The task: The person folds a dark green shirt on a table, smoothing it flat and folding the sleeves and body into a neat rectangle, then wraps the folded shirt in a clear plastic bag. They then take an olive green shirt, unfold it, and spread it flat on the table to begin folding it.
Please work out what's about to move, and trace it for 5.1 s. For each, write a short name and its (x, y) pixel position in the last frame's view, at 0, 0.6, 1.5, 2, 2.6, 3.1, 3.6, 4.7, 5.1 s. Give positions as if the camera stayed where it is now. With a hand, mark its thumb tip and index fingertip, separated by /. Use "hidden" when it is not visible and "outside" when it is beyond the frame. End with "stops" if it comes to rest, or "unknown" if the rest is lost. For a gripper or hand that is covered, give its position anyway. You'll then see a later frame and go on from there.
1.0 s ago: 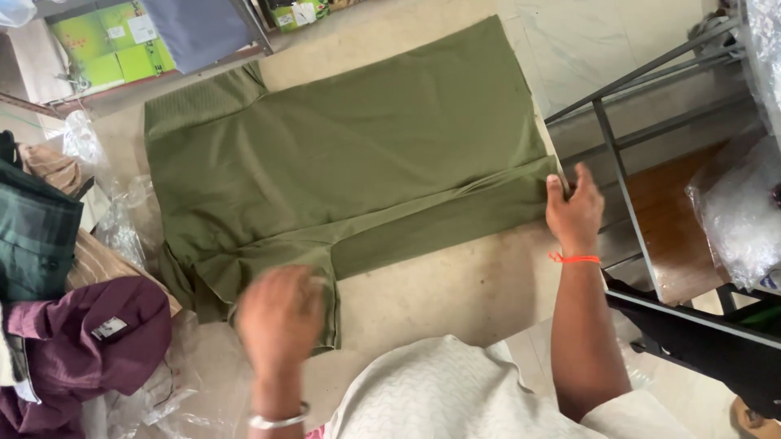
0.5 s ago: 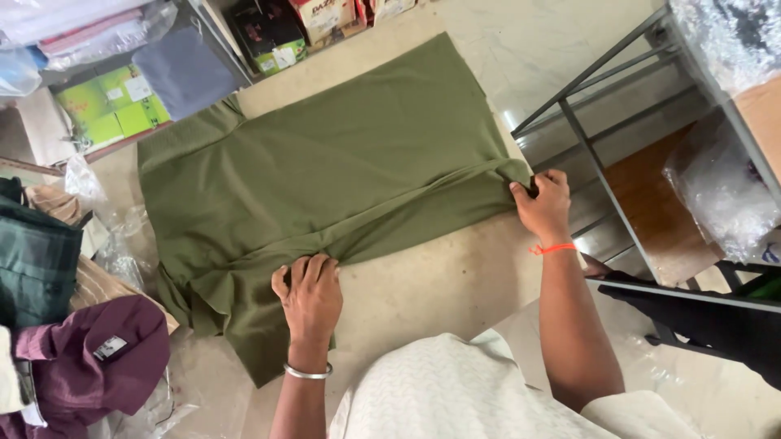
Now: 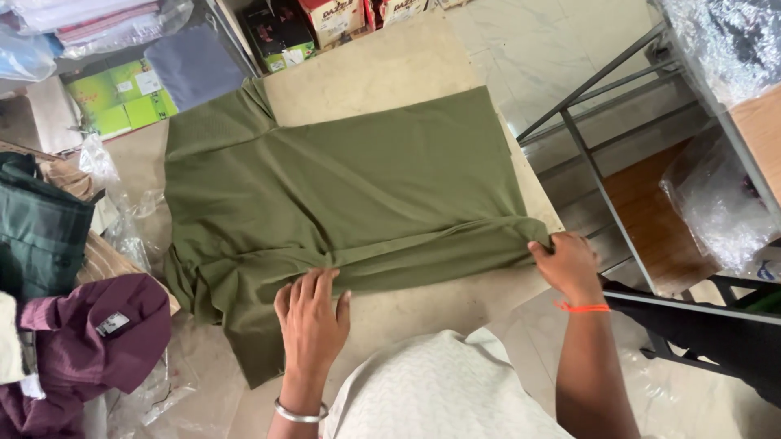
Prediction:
olive green shirt: (339, 210) (341, 209) (331, 197) (339, 192) (340, 200) stops
left hand: (343, 295)/(330, 272) (269, 194)/(232, 167) (306, 220)/(274, 187) (314, 245)/(294, 221) (263, 342)/(242, 335) (263, 341)/(264, 319) (286, 338)/(292, 312) (297, 265)/(292, 254) (287, 250)/(286, 247)
right hand: (532, 245)/(550, 248) (473, 179)/(502, 146) (455, 190)/(474, 160) (445, 207)/(463, 177) (440, 214)/(464, 181) (353, 323)/(354, 331) (335, 334)/(320, 334) (351, 335)/(330, 296) (350, 323)/(331, 298)

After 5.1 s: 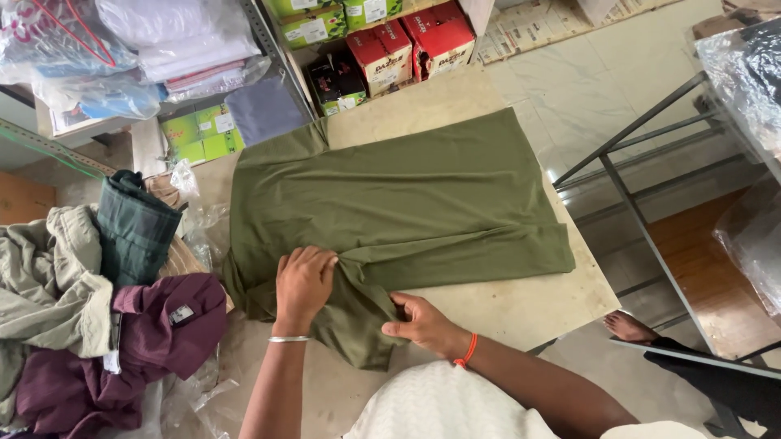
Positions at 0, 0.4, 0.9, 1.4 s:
left hand: (333, 259)/(332, 256) (326, 242)/(324, 241) (334, 239)/(324, 235) (379, 251)/(358, 221)
right hand: (384, 330)/(368, 306) (383, 292)/(375, 250) (410, 255)/(426, 213) (393, 284)/(390, 247)

